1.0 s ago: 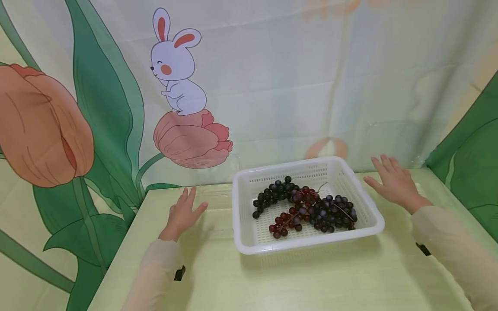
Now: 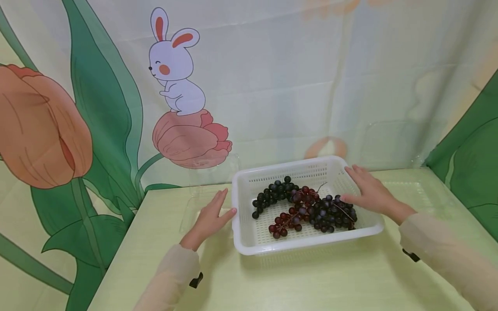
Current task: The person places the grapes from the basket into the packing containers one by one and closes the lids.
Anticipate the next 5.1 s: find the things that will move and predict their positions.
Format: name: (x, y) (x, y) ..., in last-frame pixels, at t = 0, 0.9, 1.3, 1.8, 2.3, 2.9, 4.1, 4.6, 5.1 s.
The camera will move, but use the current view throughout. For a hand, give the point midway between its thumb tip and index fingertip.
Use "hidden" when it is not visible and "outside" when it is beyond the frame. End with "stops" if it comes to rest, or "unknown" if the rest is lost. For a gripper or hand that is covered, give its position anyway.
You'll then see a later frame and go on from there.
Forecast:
right hand: (328, 179) (318, 190) (314, 195) stops

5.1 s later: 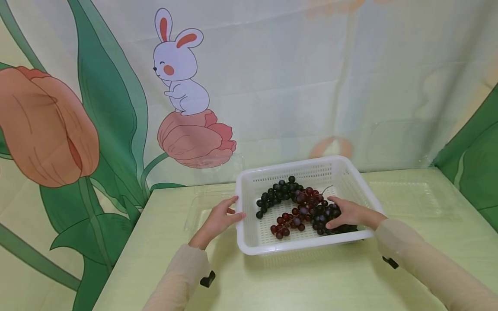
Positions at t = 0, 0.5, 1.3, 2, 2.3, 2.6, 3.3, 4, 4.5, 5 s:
dark purple grape bunch: (331, 218) (331, 217) (333, 216) (336, 213) (339, 211) (342, 205) (348, 193) (357, 184) (371, 178) (385, 173)
right hand: (312, 204) (311, 204) (311, 203) (315, 198) (316, 195) (318, 191) (325, 179) (335, 172) (350, 165) (362, 160)

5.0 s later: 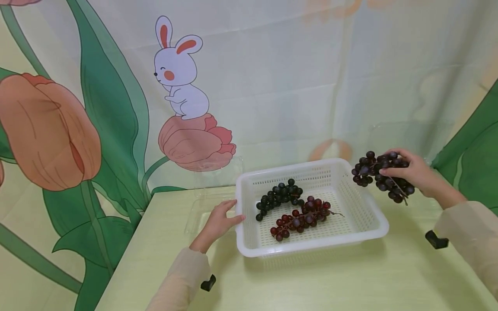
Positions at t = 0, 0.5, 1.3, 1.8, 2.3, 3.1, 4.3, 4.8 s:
dark purple grape bunch: (383, 175) (400, 172) (412, 174) (419, 177) (421, 179) (426, 185) (423, 191) (421, 193)
right hand: (361, 162) (375, 159) (392, 160) (401, 164) (403, 167) (409, 173) (409, 181) (407, 183)

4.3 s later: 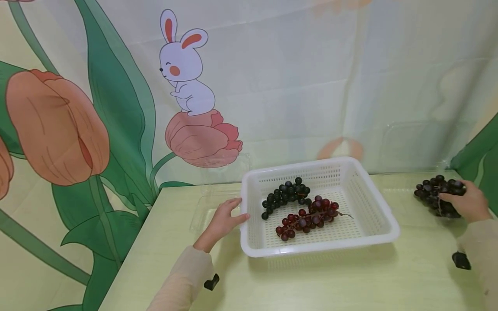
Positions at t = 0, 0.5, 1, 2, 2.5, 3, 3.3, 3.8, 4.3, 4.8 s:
right hand: (424, 182) (422, 184) (420, 185) (425, 177) (405, 168) (375, 160) (362, 160) (336, 170) (324, 181) (318, 186)

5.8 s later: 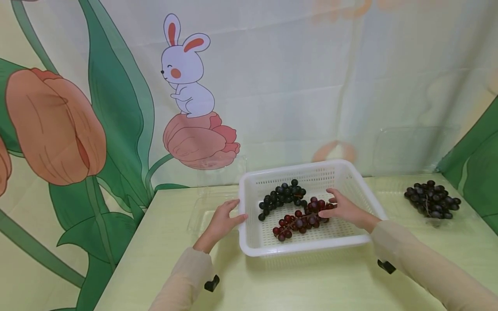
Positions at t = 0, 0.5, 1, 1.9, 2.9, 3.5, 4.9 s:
red grape bunch: (304, 219) (304, 219) (304, 220) (304, 224) (303, 225) (300, 228) (291, 232)
right hand: (309, 195) (307, 198) (306, 201) (305, 207) (307, 213) (300, 213) (283, 216)

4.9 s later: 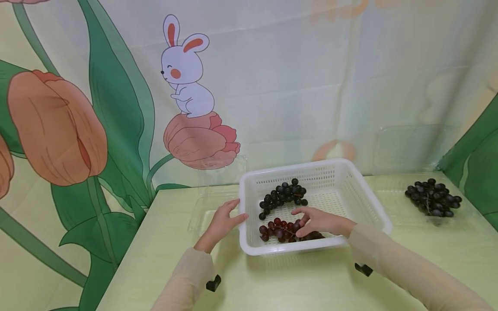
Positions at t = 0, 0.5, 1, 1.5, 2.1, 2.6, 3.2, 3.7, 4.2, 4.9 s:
right hand: (283, 215) (282, 214) (283, 214) (283, 218) (285, 225) (287, 225) (286, 215) stops

